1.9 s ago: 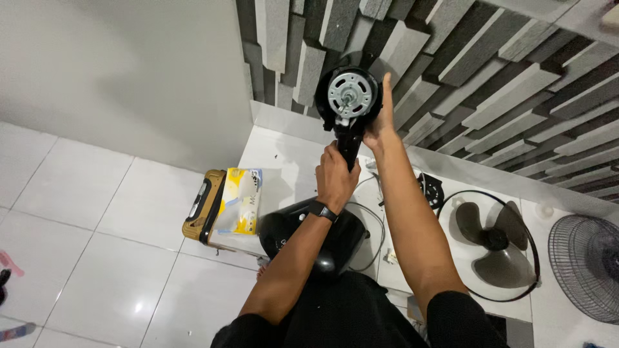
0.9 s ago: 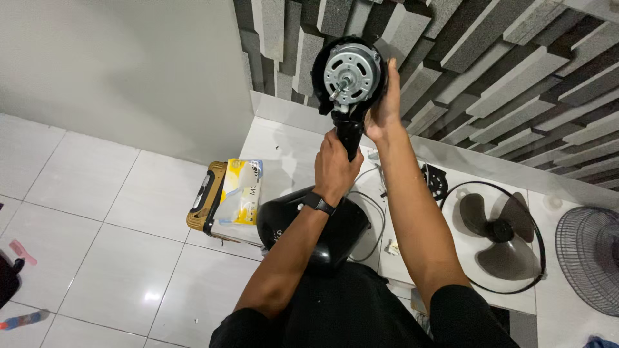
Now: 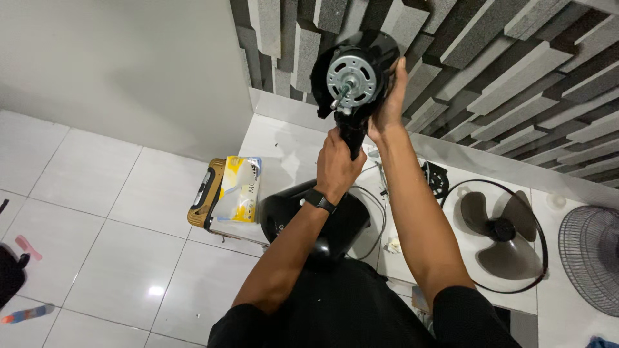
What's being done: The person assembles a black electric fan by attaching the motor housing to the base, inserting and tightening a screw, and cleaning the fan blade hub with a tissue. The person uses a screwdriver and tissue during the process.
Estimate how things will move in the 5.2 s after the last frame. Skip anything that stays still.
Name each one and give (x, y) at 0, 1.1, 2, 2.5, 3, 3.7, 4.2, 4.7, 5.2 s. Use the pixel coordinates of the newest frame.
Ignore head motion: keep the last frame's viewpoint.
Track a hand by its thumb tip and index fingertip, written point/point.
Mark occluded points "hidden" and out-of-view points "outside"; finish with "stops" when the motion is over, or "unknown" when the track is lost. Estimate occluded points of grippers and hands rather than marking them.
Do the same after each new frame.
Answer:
black electric fan body: (352, 126) (348, 156) (382, 149) (392, 160) stops
small black oscillation knob: hidden hidden hidden hidden (414, 207) (420, 210) (465, 210) (394, 234) (257, 245)
left hand: (361, 147)/(340, 128) (335, 173)/(348, 167) (394, 210)/(394, 186) (436, 179)/(464, 135) (457, 245)/(461, 230) (428, 210)/(428, 206) (484, 218)/(485, 205) (407, 245)/(408, 227) (261, 252)/(249, 239)
right hand: (406, 61)/(363, 58) (391, 181)/(403, 128) (396, 182)/(416, 136) (456, 192)/(463, 156) (422, 213)/(426, 210) (438, 213)/(442, 210) (496, 212)/(490, 196) (387, 250)/(387, 250) (275, 232)/(261, 207)

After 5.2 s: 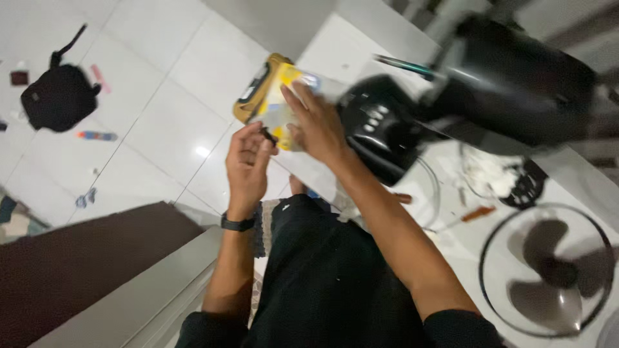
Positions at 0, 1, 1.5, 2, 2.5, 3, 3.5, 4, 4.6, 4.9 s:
small black oscillation knob: (269, 135) (394, 148) (497, 159) (508, 178) (425, 190) (410, 189) (451, 213) (510, 159) (507, 154) (497, 139)
stubby brown screwdriver: (400, 198) hidden hidden hidden hidden (388, 190) (464, 201) outside (546, 174) (555, 146)
white tissue sheet: (282, 121) (360, 180) (475, 210) (491, 217) (501, 131) stops
left hand: (268, 143)/(260, 124) (365, 177)/(379, 157) (493, 185)/(505, 173) (528, 205)/(559, 178) (442, 208)/(443, 188) (426, 206)/(434, 188) (474, 229)/(488, 210) (538, 165)/(574, 158) (533, 160)/(575, 146) (533, 158)/(571, 131)
right hand: (293, 129)/(287, 94) (387, 169)/(398, 162) (576, 184)/(571, 173) (563, 192)/(558, 184) (459, 210)/(460, 208) (399, 206)/(403, 190) (477, 214)/(490, 193) outside (583, 197)/outside (554, 172)/outside

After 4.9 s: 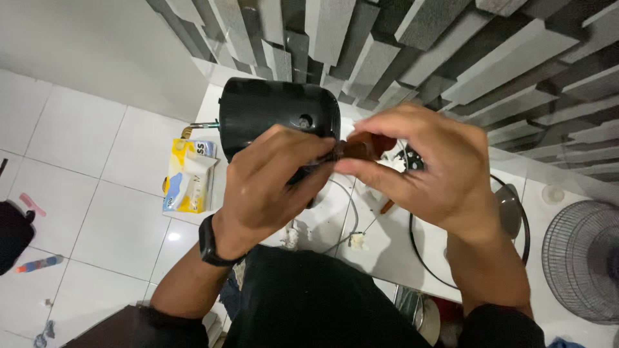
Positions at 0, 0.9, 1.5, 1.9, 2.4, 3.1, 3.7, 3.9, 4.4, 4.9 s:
black electric fan body: (279, 114) (279, 114) (279, 114) (318, 141) (327, 142) (328, 146) (328, 140) (321, 145) (295, 151) (294, 164)
small black oscillation knob: (327, 157) (345, 113) (323, 79) hidden hidden hidden hidden hidden hidden hidden
stubby brown screwdriver: (363, 147) (361, 56) (379, 45) (388, 109) (372, 125) (376, 127) (391, 93) (371, 99) (313, 126) (301, 128)
left hand: (334, 165)/(329, 140) (327, 106)/(339, 74) (323, 93)/(315, 72) (313, 122)/(305, 114) (320, 140)/(322, 126) (316, 150)/(325, 130) (324, 146)/(318, 138) (318, 145)/(313, 130) (316, 144)/(289, 115) (307, 143)/(280, 103)
right hand: (340, 171)/(356, 125) (362, 20)/(351, 24) (370, 32)/(364, 25) (347, 137)/(336, 96) (337, 176)/(329, 111) (340, 176)/(333, 113) (390, 106)/(368, 75) (373, 116)/(369, 76) (313, 144)/(303, 110) (300, 155)/(299, 115)

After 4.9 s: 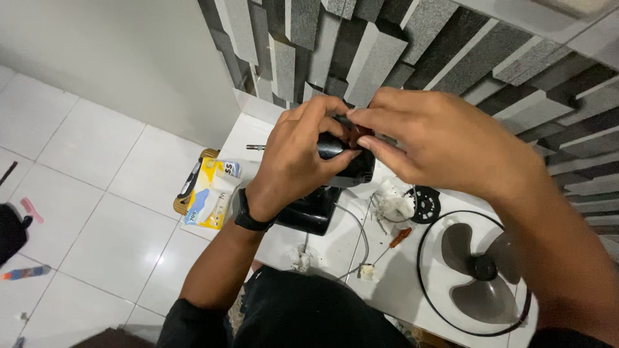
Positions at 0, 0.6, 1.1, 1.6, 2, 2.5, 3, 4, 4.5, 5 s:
black electric fan body: (339, 169) (336, 169) (335, 168) (341, 169) (339, 170) (339, 173) (344, 174) (346, 177) (348, 176) (351, 179)
stubby brown screwdriver: (360, 133) (358, 123) (350, 121) (357, 125) (357, 131) (361, 134) (363, 137) (357, 137) (356, 133) (358, 138)
left hand: (355, 151)/(343, 113) (345, 150)/(345, 124) (343, 151)/(341, 126) (347, 155)/(346, 126) (349, 155)/(348, 135) (348, 156)/(349, 132) (348, 158)/(351, 133) (345, 161)/(349, 137) (347, 158)/(348, 136) (352, 159)/(345, 145)
right hand: (358, 154)/(358, 124) (352, 149)/(363, 120) (347, 145)/(365, 120) (348, 147)/(372, 122) (357, 157)/(361, 127) (359, 160)/(362, 129) (359, 164)/(368, 135) (354, 165)/(364, 138) (350, 161)/(370, 136) (351, 162)/(374, 137)

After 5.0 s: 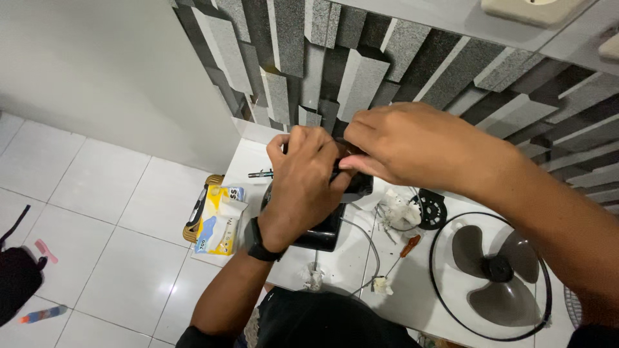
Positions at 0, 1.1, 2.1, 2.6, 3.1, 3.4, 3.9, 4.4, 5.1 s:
black electric fan body: (346, 189) (346, 190) (347, 189) (338, 174) (340, 172) (341, 173) (331, 170) stops
small black oscillation knob: hidden hidden hidden (345, 159) hidden hidden hidden (356, 151) (359, 151)
stubby brown screwdriver: (348, 150) (343, 149) (349, 150) (390, 119) (394, 150) (385, 157) (384, 146) (385, 158) (397, 157)
left hand: (348, 170)/(338, 158) (348, 170)/(337, 159) (345, 169)/(335, 161) (351, 196)/(351, 144) (353, 193)/(359, 150) (350, 199)/(362, 149) (331, 196)/(316, 129) (331, 194)/(324, 136) (332, 199)/(325, 137)
right hand: (345, 173)/(363, 147) (342, 172)/(367, 148) (341, 173)/(372, 150) (395, 106)/(402, 110) (373, 150)/(369, 141) (364, 158)/(358, 141) (357, 153)/(353, 134) (355, 171)/(357, 146) (362, 167)/(353, 145)

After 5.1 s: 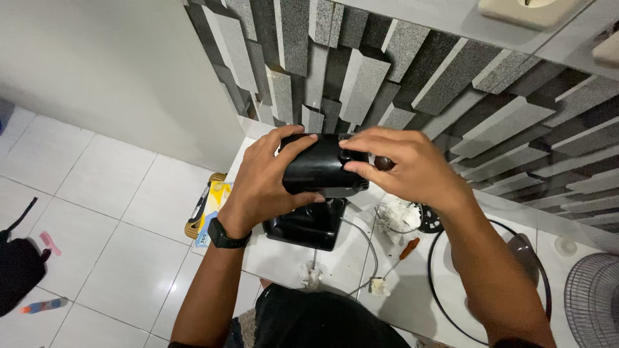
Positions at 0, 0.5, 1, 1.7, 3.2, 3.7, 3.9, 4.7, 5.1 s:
black electric fan body: (319, 172) (318, 171) (318, 169) (318, 165) (342, 176) (338, 170) (334, 173) (328, 176) (330, 177)
stubby brown screwdriver: (383, 162) (374, 168) (383, 164) (373, 159) (387, 176) (393, 173) (386, 174) stops
left hand: (318, 201)/(314, 138) (318, 198)/(314, 138) (318, 201)/(311, 132) (317, 188)/(320, 138) (346, 155)/(342, 141) (353, 183)/(343, 136) (344, 193)/(336, 140) (338, 197)/(333, 148) (337, 199)/(336, 151)
right hand: (348, 171)/(341, 147) (343, 163)/(340, 152) (348, 162)/(345, 145) (342, 150)/(342, 142) (356, 166)/(353, 149) (363, 162)/(360, 144) (356, 164)/(352, 145) (350, 162)/(346, 150) (350, 160)/(347, 151)

